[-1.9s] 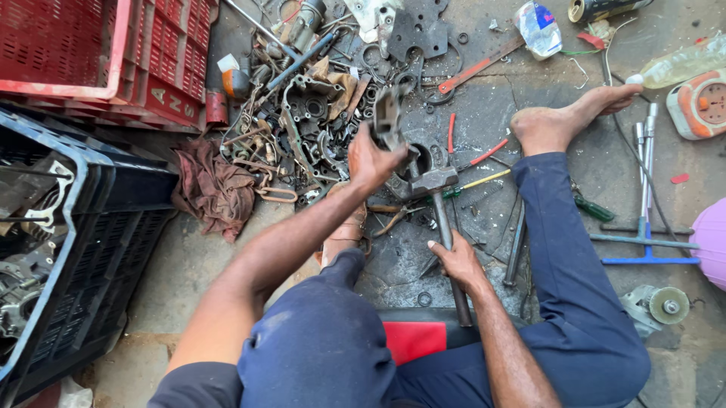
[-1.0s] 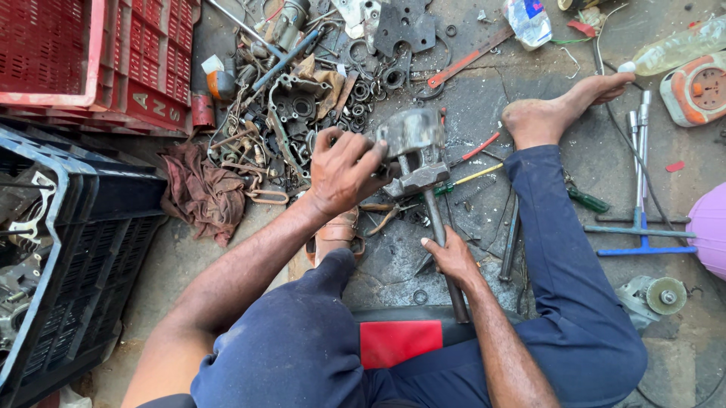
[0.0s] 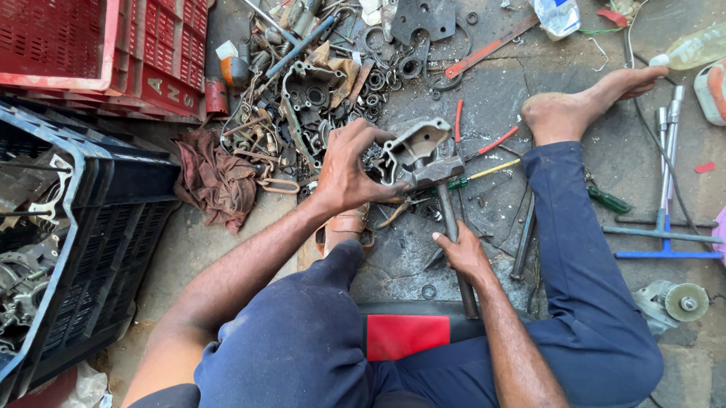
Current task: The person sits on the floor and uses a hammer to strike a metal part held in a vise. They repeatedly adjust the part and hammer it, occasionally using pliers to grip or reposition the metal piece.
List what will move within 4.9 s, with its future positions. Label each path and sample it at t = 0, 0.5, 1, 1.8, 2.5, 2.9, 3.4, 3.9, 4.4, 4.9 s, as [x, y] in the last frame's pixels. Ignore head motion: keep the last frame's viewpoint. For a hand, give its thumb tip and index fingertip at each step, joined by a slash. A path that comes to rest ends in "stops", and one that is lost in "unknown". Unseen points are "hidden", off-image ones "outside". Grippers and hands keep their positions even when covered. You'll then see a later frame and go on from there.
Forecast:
steel-handled sledge hammer: [449, 218] [449, 218] [449, 217] [445, 216] [444, 226] [452, 235] [452, 245] stops
aluminium engine casing: [411, 150] [412, 157] [409, 153] [422, 141] [431, 146] [431, 144] [438, 146] [430, 149] [443, 144] [434, 143]
thick steel punch rod: [524, 240] [524, 240] [524, 240] [524, 240] [524, 240] [524, 240] [524, 240] [535, 224] [534, 223] [478, 167]
left hand: [403, 186]/[391, 138] [403, 196]/[395, 155] [397, 163]/[387, 127] [415, 135]/[406, 126] [431, 135]/[430, 129] [434, 128]/[438, 127] [434, 132]/[432, 126] [436, 136]/[431, 137] [434, 135]/[449, 129] [443, 126]/[447, 121]
right hand: [435, 236]/[446, 231] [435, 236]/[446, 232] [436, 236]/[446, 232] [436, 240]/[446, 239] [437, 249]/[445, 250] [442, 252]/[450, 258] [434, 268]/[450, 269] [504, 243]/[531, 236] [531, 244]/[542, 242] [509, 176]/[515, 175]

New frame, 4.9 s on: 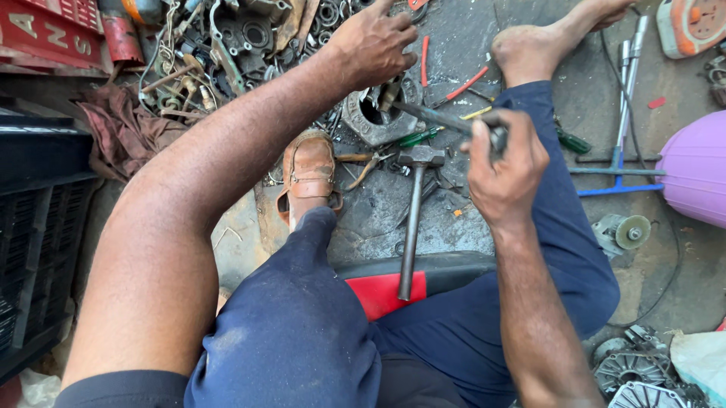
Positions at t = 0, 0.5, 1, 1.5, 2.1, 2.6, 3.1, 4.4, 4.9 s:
steel-handled sledge hammer: [415, 204] [415, 204] [415, 204] [415, 204] [415, 204] [424, 194] [427, 190] [428, 198] [516, 190]
aluminium engine casing: [388, 86] [379, 83] [375, 89] [373, 97] [371, 106] [365, 98] [359, 100] stops
thick steel punch rod: [448, 121] [424, 85] [417, 82] [400, 71] [398, 59] [404, 57] [386, 38] [386, 60] [395, 79]
left hand: [397, 65]/[401, 57] [390, 48]/[391, 43] [365, 78]/[397, 43] [401, 92]/[408, 59] [402, 77]/[404, 48] [413, 56]/[400, 58] [388, 27]/[383, 51] [400, 46]/[390, 70] [416, 64]/[403, 81]
right hand: [478, 122]/[484, 121] [428, 79]/[445, 68] [407, 71]/[434, 43] [385, 71]/[406, 28] [418, 195]/[435, 187] [403, 203]/[411, 208] [400, 191]/[396, 198] [403, 197]/[404, 200] [477, 188]/[479, 190]

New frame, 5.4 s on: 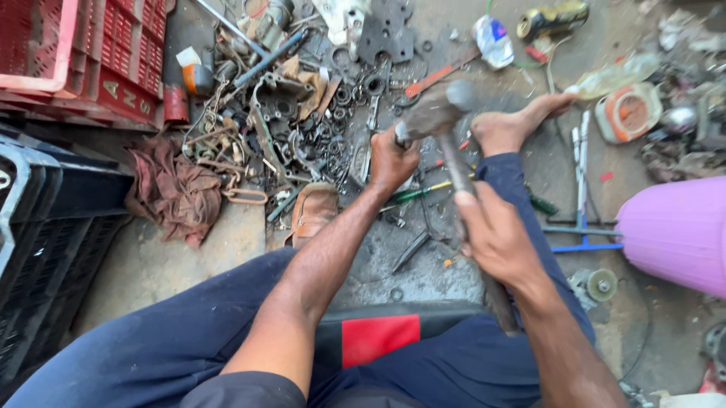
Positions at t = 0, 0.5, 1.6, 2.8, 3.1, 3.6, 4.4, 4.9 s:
steel-handled sledge hammer: [459, 179] [452, 185] [446, 236] [459, 251] [459, 254] [458, 254] [435, 238] [448, 244]
thick steel punch rod: [402, 138] [400, 148] hidden [415, 263] stops
left hand: [418, 135]/[417, 133] [405, 153]/[404, 144] [404, 125]/[396, 132] [316, 287]/[307, 282] [327, 266]/[323, 257] [373, 273]/[380, 265] outside [405, 214]/[403, 193]
right hand: [461, 195]/[460, 214] [485, 239]/[478, 242] [424, 237]/[431, 242] [430, 240]/[431, 243] [430, 242]/[430, 245] [428, 242]/[430, 246] [416, 233]/[406, 237] [416, 234]/[410, 236]

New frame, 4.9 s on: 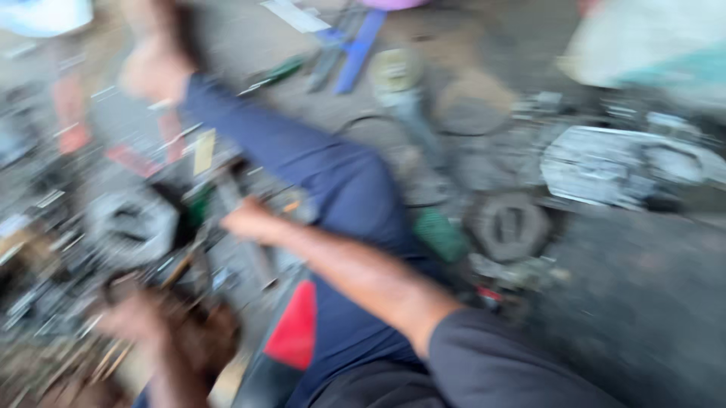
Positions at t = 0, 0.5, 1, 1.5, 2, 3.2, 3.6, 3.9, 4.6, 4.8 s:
steel-handled sledge hammer: [240, 210] [243, 191] [246, 195] [244, 196] [240, 198] [140, 273] [146, 263] [170, 254] [141, 266] [190, 266]
small metal fragment with insert: hidden [213, 276] [180, 274] [119, 259] [120, 269] hidden hidden hidden hidden hidden
left hand: [169, 249]/[149, 237] [223, 279]/[208, 274] [198, 269]/[179, 262] [132, 250]/[124, 252] [141, 258]/[128, 254] [80, 305]/[66, 297] [75, 316]/[62, 308] [91, 303]/[79, 292] [109, 298]/[98, 289] [105, 297]/[93, 286]
right hand: [234, 221]/[239, 224] [234, 208]/[242, 211] [234, 209]/[241, 209] [236, 212]/[244, 211] [233, 216]/[242, 212] [165, 292]/[180, 272] [170, 277]/[180, 257] [181, 264]/[199, 249] [159, 281]/[170, 258] [199, 272]/[214, 252]

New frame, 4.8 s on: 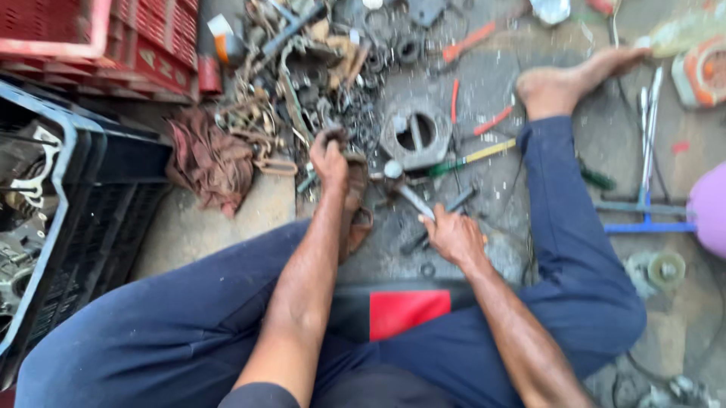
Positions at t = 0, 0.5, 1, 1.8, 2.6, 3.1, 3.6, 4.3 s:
steel-handled sledge hammer: [420, 206] [423, 214] [407, 217] [415, 223] [446, 223] [447, 224] [441, 242] [444, 246]
small metal fragment with insert: hidden hidden hidden [366, 121] [389, 126] [393, 119] [400, 116] [400, 113]
left hand: [334, 143]/[341, 132] [379, 113]/[376, 104] [404, 81]/[403, 81] [369, 131]/[374, 118] [379, 140]/[390, 113] [397, 123]/[392, 115] [401, 120]/[395, 113] [399, 125]/[392, 96]
right hand: [423, 218]/[440, 219] [424, 223]/[441, 227] [423, 215]/[439, 217] [419, 237]/[425, 242] [439, 230]/[442, 236] [438, 232]/[439, 235] [433, 234]/[432, 242] [429, 246]/[430, 244]

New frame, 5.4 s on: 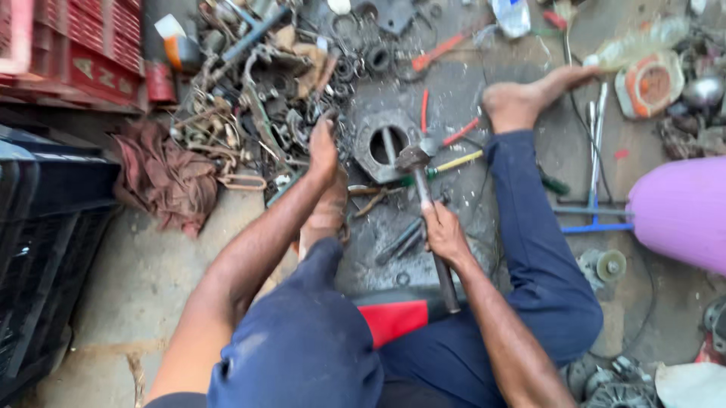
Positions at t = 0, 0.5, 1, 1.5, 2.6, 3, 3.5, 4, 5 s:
steel-handled sledge hammer: [428, 204] [425, 244] [423, 214] [400, 212] stops
small metal fragment with insert: hidden hidden hidden hidden [513, 176] [421, 218] [391, 224] [394, 224] [377, 212]
crushed blue and silver can: [512, 16] [512, 16] [512, 16] outside [546, 13] [546, 13] hidden hidden hidden
left hand: [324, 131]/[334, 124] [334, 170]/[349, 160] [314, 222]/[328, 210] [229, 263]/[233, 244] [420, 214]/[432, 198] [377, 217]/[385, 197] [377, 232]/[384, 216] [381, 231]/[387, 213] [374, 224]/[379, 204]
right hand: [426, 211]/[428, 226] [409, 248]/[412, 259] [409, 231]/[419, 238] [533, 55]/[534, 36] [518, 185]/[548, 168] [426, 226]/[438, 207] [405, 229]/[402, 216] [408, 224]/[400, 215] [415, 217]/[415, 206]

